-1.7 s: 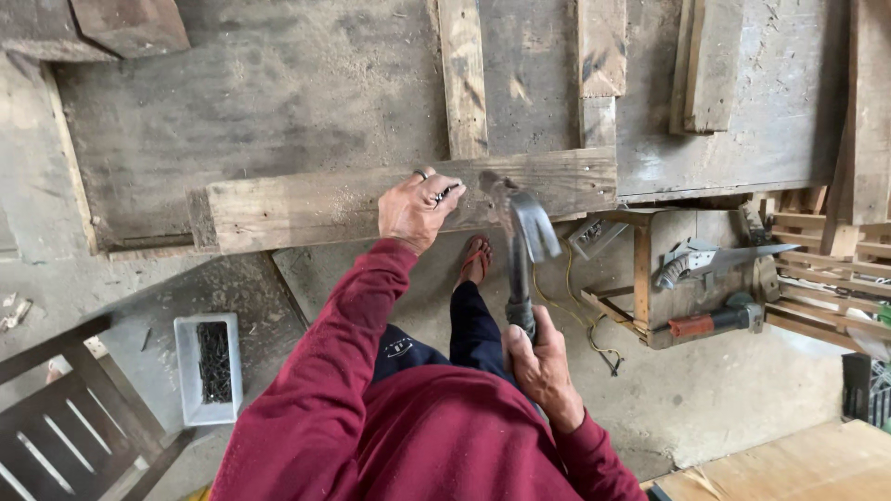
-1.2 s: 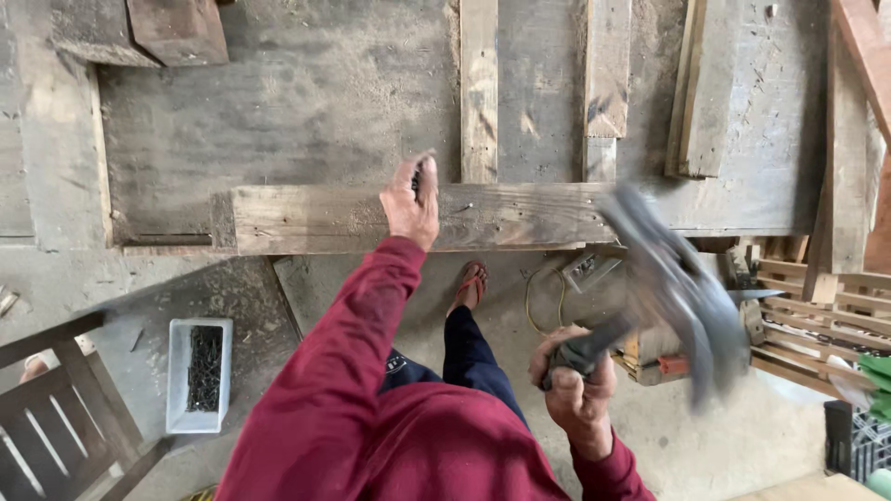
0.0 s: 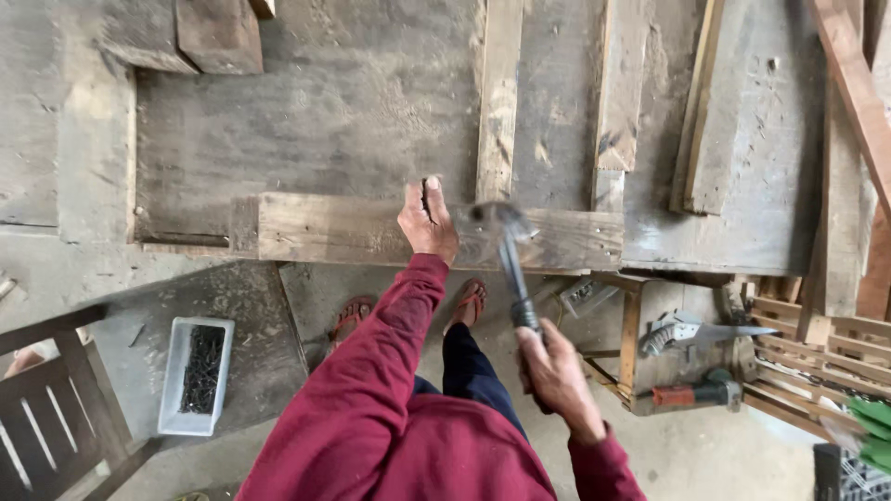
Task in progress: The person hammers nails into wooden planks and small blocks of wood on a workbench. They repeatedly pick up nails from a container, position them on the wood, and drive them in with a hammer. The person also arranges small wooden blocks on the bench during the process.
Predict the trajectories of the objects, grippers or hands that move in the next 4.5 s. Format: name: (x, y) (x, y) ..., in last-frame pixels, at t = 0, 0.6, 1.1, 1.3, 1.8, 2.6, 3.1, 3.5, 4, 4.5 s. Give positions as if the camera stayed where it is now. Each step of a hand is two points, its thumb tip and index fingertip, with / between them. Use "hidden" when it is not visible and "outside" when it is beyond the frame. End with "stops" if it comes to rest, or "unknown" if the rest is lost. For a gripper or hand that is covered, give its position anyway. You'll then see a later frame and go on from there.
claw hammer: (515, 278) (519, 279) (529, 286) (523, 307) (513, 328) (712, 331) (729, 360) (500, 295) (629, 190) (624, 149)
handful of nails: (425, 196) (411, 191) (422, 208) (437, 235) (444, 236) (394, 190) (391, 189) (390, 182) (346, 244) hidden
left hand: (425, 179)/(432, 180) (418, 186)/(422, 172) (448, 213)/(448, 205) (461, 235)/(457, 225) (462, 243)/(460, 230) (402, 176)/(395, 175) (402, 172)/(396, 171) (398, 175)/(394, 171) (353, 224)/(361, 233) (214, 274)/(210, 265)
right hand: (530, 335)/(529, 340) (517, 339)/(513, 345) (522, 336)/(523, 341) (507, 352)/(507, 353) (500, 367)/(500, 369) (617, 399)/(577, 373) (648, 384)/(616, 356) (488, 350)/(488, 355) (624, 247)/(643, 244) (502, 278)/(499, 261)

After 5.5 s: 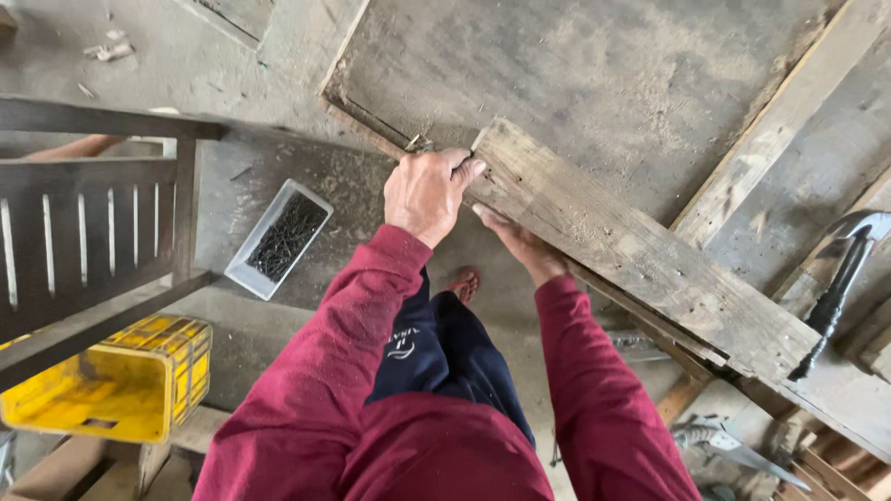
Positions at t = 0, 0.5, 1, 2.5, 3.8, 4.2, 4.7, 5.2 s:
claw hammer: (841, 289) (841, 289) (841, 289) (834, 306) (574, 298) (542, 281) (523, 277) (535, 290)
handful of nails: hidden hidden hidden hidden (449, 312) (452, 258) (509, 197) (499, 202)
left hand: (484, 159)/(471, 158) (488, 164)/(473, 165) (487, 172)/(473, 171) (656, 172)/(642, 183) (468, 290)/(467, 294) (462, 225)/(466, 244) (523, 205)/(529, 191) (518, 209)/(526, 198)
right hand: (494, 215)/(492, 173) (500, 210)/(474, 192) (486, 213)/(479, 185) (884, 351)/outside (536, 358)/(540, 359) (509, 344)/(513, 356) (510, 344)/(510, 338) (519, 357)/(521, 359)

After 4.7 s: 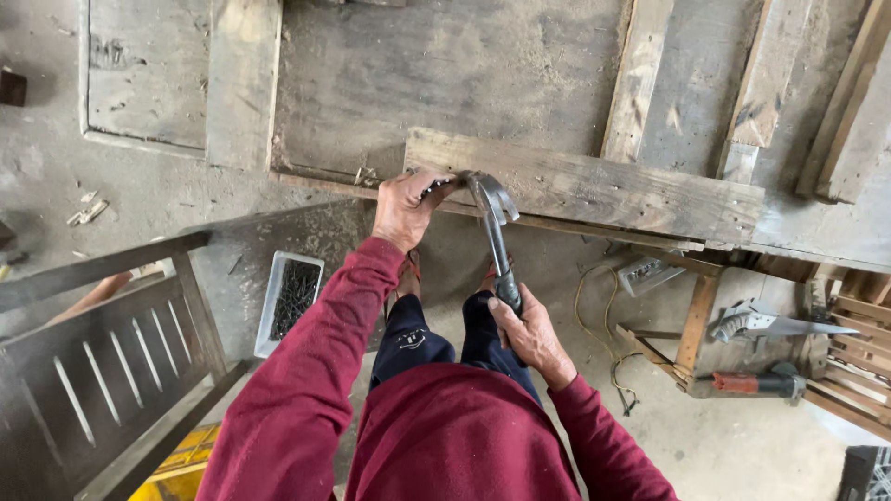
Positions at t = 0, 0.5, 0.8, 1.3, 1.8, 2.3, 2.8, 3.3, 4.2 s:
claw hammer: (498, 250) (503, 257) (515, 278) (487, 266) (507, 270) (496, 264) (503, 267) (682, 414) (735, 399)
handful of nails: (436, 186) (432, 194) (429, 193) (427, 192) (385, 163) (385, 169) hidden hidden hidden
left hand: (450, 188)/(449, 175) (449, 193)/(450, 181) (448, 196)/(447, 184) (448, 200)/(447, 190) (405, 167)/(389, 170) (408, 169)/(392, 167) (395, 121)/(392, 138) (391, 118)/(391, 135) (383, 122)/(376, 133)
right hand: (493, 301)/(495, 298) (502, 307)/(507, 309) (508, 321)/(514, 321) (497, 318)/(507, 321) (508, 315)/(507, 325) (498, 304)/(500, 310) (499, 305)/(502, 308) (550, 337)/(539, 322) (606, 347)/(588, 320)

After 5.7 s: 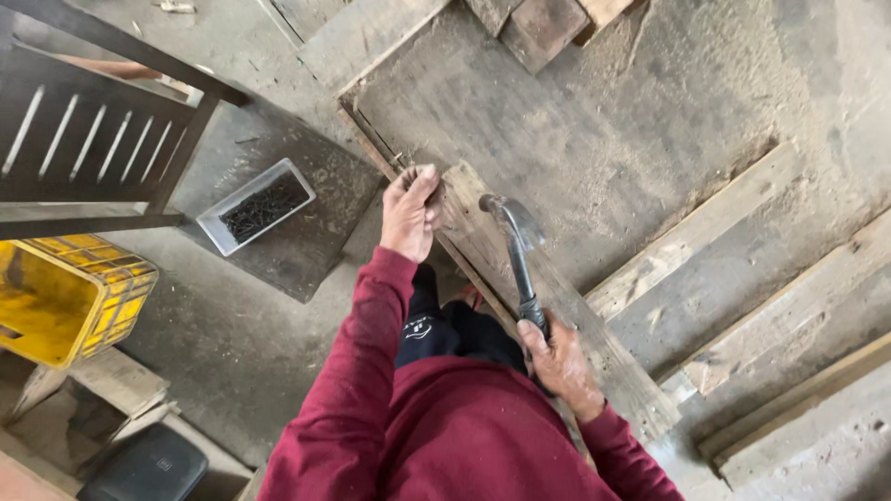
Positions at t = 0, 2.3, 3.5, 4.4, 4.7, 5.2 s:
claw hammer: (521, 271) (678, 212) (523, 267) (718, 308) stops
wooden plank with blocks attached: (550, 299) (523, 326) (533, 337) (567, 279) (546, 277) (469, 15)
handful of nails: (412, 177) hidden hidden hidden hidden (325, 33)
left hand: (432, 171)/(433, 179) (410, 198)/(410, 201) (406, 182)/(406, 178) (568, 296)/(538, 297) (524, 305)/(513, 303) (346, 19)/(354, 15)
right hand: (521, 324)/(526, 330) (623, 313)/(595, 307) (536, 332)/(550, 334) (626, 340)/(639, 336) (633, 338)/(636, 344) (500, 44)/(470, 77)

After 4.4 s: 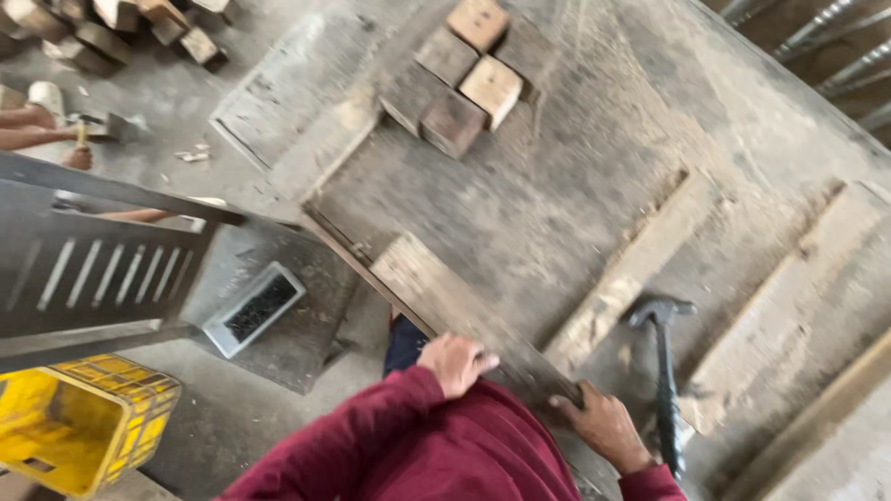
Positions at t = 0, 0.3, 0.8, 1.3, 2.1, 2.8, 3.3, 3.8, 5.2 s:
wooden plank with blocks attached: (501, 348) (483, 347) (382, 134) (344, 27) (316, 61) stops
handful of nails: hidden hidden (272, 171) (311, 164) (365, 155) (413, 156) hidden hidden hidden
reddish-brown wooden block: (454, 122) (454, 122) (454, 122) (454, 122) (454, 122) (441, 174) (426, 280) (425, 284) (409, 278)
pale yellow wooden block: (491, 88) (491, 88) (491, 88) (491, 88) (491, 88) (481, 188) (462, 307) (460, 316) (449, 317)
dark gray-brown wooden block: (528, 52) (528, 52) (528, 52) (528, 52) (528, 52) (522, 189) (505, 322) (497, 348) (485, 342)
left hand: (493, 360)/(471, 365) (455, 371)/(449, 373) (288, 161)/(295, 158) (226, 129)/(245, 132) (381, 148)/(387, 159) (433, 166)/(417, 177) (419, 276)/(383, 265) (413, 321)/(443, 254) (417, 319)/(453, 274)
right hand: (564, 400)/(578, 397) (576, 400)/(584, 408) (412, 166)/(393, 191) (333, 74)/(303, 75) (522, 73)/(535, 71) (533, 211)/(539, 221) (507, 354)/(511, 364) (467, 385)/(515, 337) (455, 363)/(505, 320)

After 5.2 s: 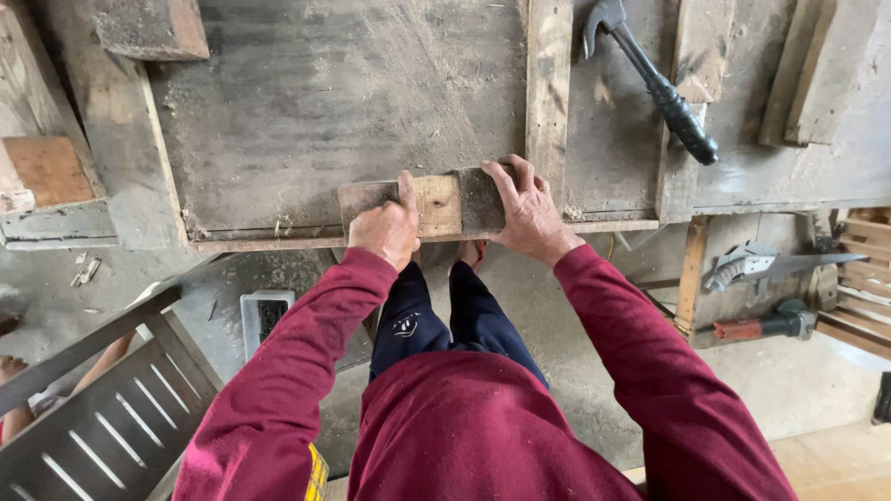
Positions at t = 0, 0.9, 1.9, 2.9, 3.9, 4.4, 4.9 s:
pale yellow wooden block: (436, 205) (428, 206) (435, 206) (494, 200) stops
dark gray-brown wooden block: (486, 200) (640, 197) (682, 196) (642, 200) stops
left hand: (412, 237)/(398, 168) (497, 259)/(473, 207) (629, 258)/(601, 242) (360, 252)/(328, 177) (313, 228)/(312, 243) (342, 197)/(338, 204) (344, 212)/(333, 230)
right hand: (479, 238)/(485, 162) (596, 219)/(697, 188) (700, 224)/(723, 215) (511, 230)/(512, 170) (382, 262)/(384, 184) (362, 214)/(353, 162) (366, 221)/(357, 168)

